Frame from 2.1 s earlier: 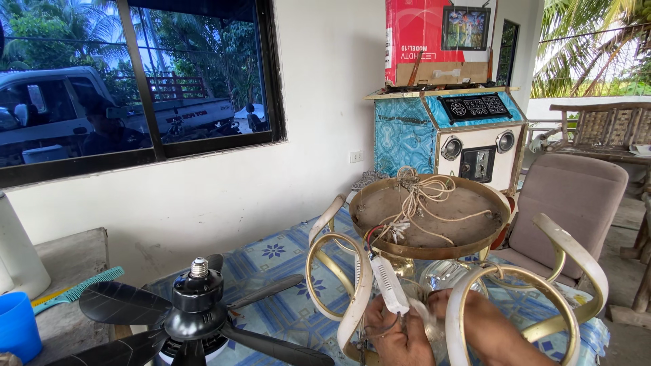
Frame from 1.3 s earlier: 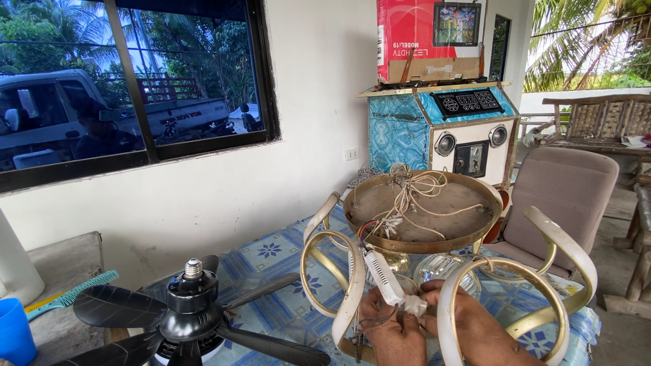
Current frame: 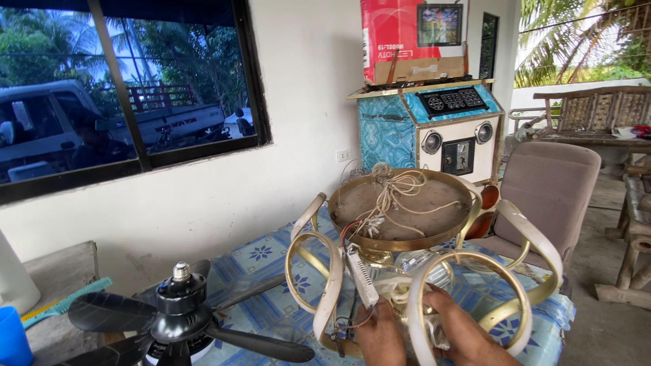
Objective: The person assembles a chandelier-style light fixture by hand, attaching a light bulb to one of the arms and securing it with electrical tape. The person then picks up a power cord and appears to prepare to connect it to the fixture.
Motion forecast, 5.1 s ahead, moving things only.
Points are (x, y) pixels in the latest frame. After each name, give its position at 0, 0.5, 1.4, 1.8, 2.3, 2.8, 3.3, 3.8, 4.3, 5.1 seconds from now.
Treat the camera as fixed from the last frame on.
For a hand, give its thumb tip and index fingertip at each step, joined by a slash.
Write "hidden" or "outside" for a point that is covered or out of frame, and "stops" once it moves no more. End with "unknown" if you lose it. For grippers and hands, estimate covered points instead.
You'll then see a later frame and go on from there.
gold and white chandelier with glass globes: (409, 249) (400, 248) (399, 249) (397, 249) (396, 250) (393, 250) (393, 249) (395, 248) (399, 249) (403, 249)
crumpled clear plastic wrap: (405, 302) (411, 307) (388, 318) (381, 317) (385, 321) (392, 312) (389, 318) (382, 318) (385, 323) (391, 323)
left hand: (381, 296)/(385, 293) (392, 273)/(378, 275) (373, 294)/(356, 283) (359, 293)/(355, 289) (349, 312)/(357, 308) (370, 327)/(368, 297) (363, 319)/(351, 302) (386, 329)/(365, 295) (384, 301)/(355, 303) (380, 288)/(346, 299)
right hand: (424, 299)/(419, 290) (431, 281)/(429, 285) (409, 313)/(423, 323) (407, 294)/(409, 292) (410, 292)/(405, 287) (423, 281)/(397, 292) (409, 282)/(388, 292) (395, 291)/(391, 293) (397, 303)/(394, 290) (411, 295)/(413, 290)

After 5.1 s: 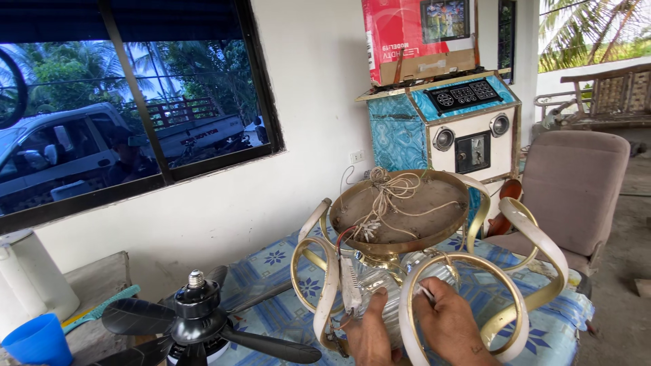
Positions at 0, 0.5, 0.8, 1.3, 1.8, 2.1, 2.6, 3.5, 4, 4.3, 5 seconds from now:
gold and white chandelier with glass globes: (404, 249) (402, 252) (399, 253) (398, 250) (400, 249) (409, 250) (414, 249) (333, 267) stops
crumpled clear plastic wrap: (395, 323) (383, 325) (390, 335) (382, 349) (382, 352) (396, 363) (383, 357) (258, 302) (115, 326) outside outside
left hand: (381, 289)/(351, 300) (372, 285)/(370, 296) (363, 281)/(351, 305) (346, 279)/(362, 299) (347, 280)/(374, 291) (368, 292)/(367, 310) (364, 326)/(366, 325) (188, 321)/(192, 314) outside outside (1, 358)/outside
right hand: (415, 296)/(418, 290) (400, 314)/(402, 305) (408, 325)/(404, 327) (416, 348)/(426, 355) (392, 324)/(405, 282) (375, 310)/(409, 277) (389, 303)/(413, 281) outside/(228, 286) outside outside outside/(107, 347)

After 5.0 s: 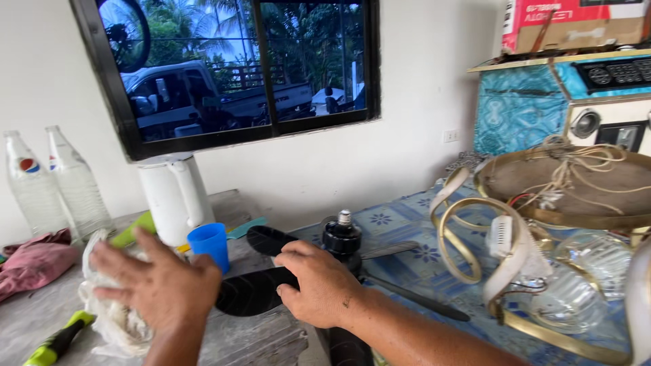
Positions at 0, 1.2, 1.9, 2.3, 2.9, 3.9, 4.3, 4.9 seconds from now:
gold and white chandelier with glass globes: (565, 239) (648, 226) (569, 226) (583, 224) (582, 233) (592, 231) (596, 228) (563, 239)
left hand: (197, 253)/(128, 225) (497, 234)/(469, 203) (526, 264)/(524, 260) (545, 269)/(556, 272) (619, 261)/(610, 254) (528, 239)/(559, 253) (589, 251)/(570, 248) outside/(626, 322)
right hand: (284, 292)/(282, 262) (641, 242)/outside outside outside (623, 230)/(594, 245) (626, 216)/(614, 204) (610, 207)/(597, 197) (635, 230)/(623, 221)

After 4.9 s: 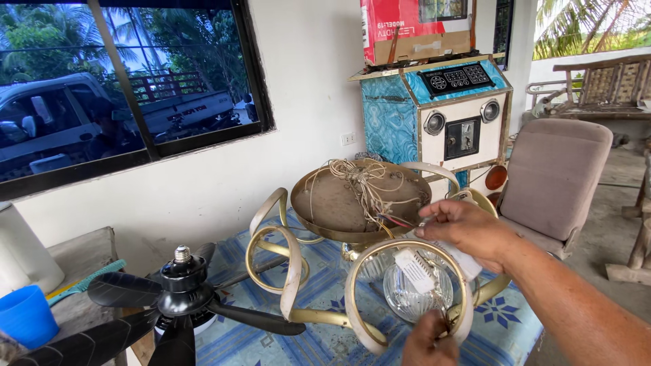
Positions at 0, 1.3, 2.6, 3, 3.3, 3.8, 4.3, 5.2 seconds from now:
gold and white chandelier with glass globes: (368, 245) (368, 237) (350, 238) (360, 235) (363, 226) (358, 223) (348, 228) (316, 225)
black power cord: (444, 310) (451, 298) hidden (368, 275) (366, 295) (363, 316) (341, 312) (409, 214)
left hand: (450, 337)/(436, 305) (462, 314)/(436, 299) (408, 233)/(393, 219) (325, 234)/(328, 223) (312, 263)/(317, 256) (319, 293)/(323, 293) (304, 281)/(264, 239) (419, 141)/(399, 117)
right hand: (418, 230)/(419, 220) (449, 241)/(435, 234) (441, 200)/(433, 212) (406, 246)/(406, 255) (399, 216)/(406, 214) (374, 198)/(376, 211) (342, 241)/(346, 242) (450, 174)/(458, 182)

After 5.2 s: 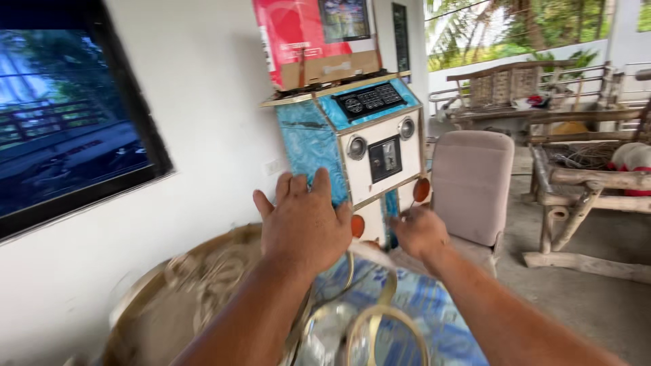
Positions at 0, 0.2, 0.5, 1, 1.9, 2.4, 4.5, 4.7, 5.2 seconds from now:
black power cord: (351, 277) (401, 253) (414, 237) (397, 253) (445, 243) (462, 216) (454, 130) (448, 100) (470, 85)
left hand: (346, 207)/(320, 175) (380, 200)/(359, 169) (403, 200)/(386, 184) (374, 247)/(355, 233) (370, 221)/(354, 208) (402, 224)/(384, 217) (451, 127)/(438, 135) (460, 102)/(443, 112) (451, 95)/(443, 106)
right hand: (390, 219)/(400, 223) (408, 250)/(415, 257) (386, 258)/(392, 259) (392, 255)/(394, 257) (454, 210)/(448, 208) (470, 194)/(467, 194) (450, 111)/(445, 114) (459, 78)/(452, 85) (458, 65)/(459, 68)

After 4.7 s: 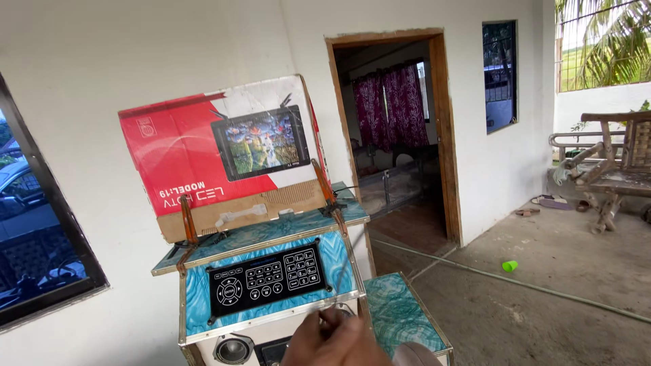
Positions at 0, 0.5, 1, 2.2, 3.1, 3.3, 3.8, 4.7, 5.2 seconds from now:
black power cord: (328, 321) (375, 304) (350, 274) (319, 223) (344, 191) (344, 189) (350, 175) (323, 200) (314, 193)
left hand: (355, 327)/(331, 328) (317, 327)/(313, 333) (307, 302)/(306, 317) unknown
right hand: (359, 282)/(346, 291) (370, 253)/(364, 263) (345, 276)/(337, 288) (327, 200)/(325, 199) (345, 182)/(343, 188) (344, 179)/(341, 184) (349, 177)/(348, 176) (293, 190)/(294, 194) (285, 185)/(288, 186)

